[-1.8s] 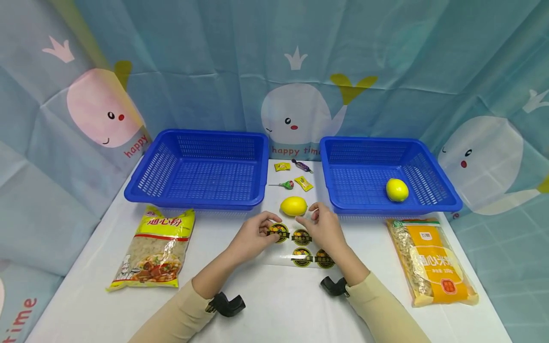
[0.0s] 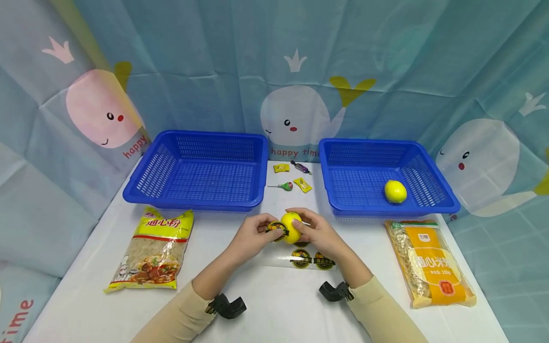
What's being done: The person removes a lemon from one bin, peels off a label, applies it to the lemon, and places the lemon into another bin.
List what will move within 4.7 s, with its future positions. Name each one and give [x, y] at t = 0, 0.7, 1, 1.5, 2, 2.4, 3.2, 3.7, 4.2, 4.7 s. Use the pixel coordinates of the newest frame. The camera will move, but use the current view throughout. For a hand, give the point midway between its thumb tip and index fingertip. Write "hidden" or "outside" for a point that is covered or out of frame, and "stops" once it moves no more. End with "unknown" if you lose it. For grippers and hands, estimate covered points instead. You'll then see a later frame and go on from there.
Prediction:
round black and gold label: [276, 230] [277, 229] [277, 229] [283, 229] [286, 229] [287, 230] [290, 231] [290, 231] [293, 232] [295, 230]

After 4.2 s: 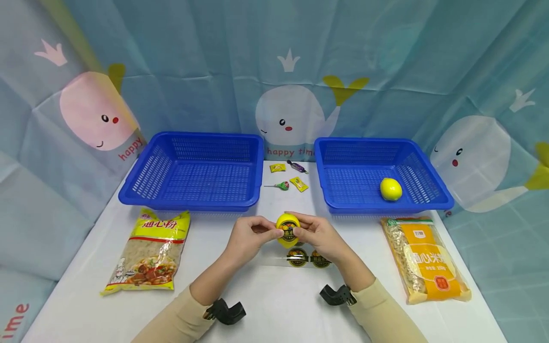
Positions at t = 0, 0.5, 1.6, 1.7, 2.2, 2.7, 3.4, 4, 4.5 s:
yellow lemon: [288, 230] [291, 229] [297, 221] [295, 221] [293, 221] [296, 220] [321, 205] [335, 190] [367, 187]
round black and gold label: [289, 231] [291, 229] [295, 221] [294, 221] [293, 222] [295, 221] [322, 203] [335, 185] [363, 187]
left hand: [274, 234] [273, 232] [286, 221] [285, 221] [285, 221] [288, 219] [316, 203] [326, 186] [321, 190]
right hand: [283, 223] [285, 223] [300, 212] [310, 207] [381, 183] [432, 178] [435, 188] unknown

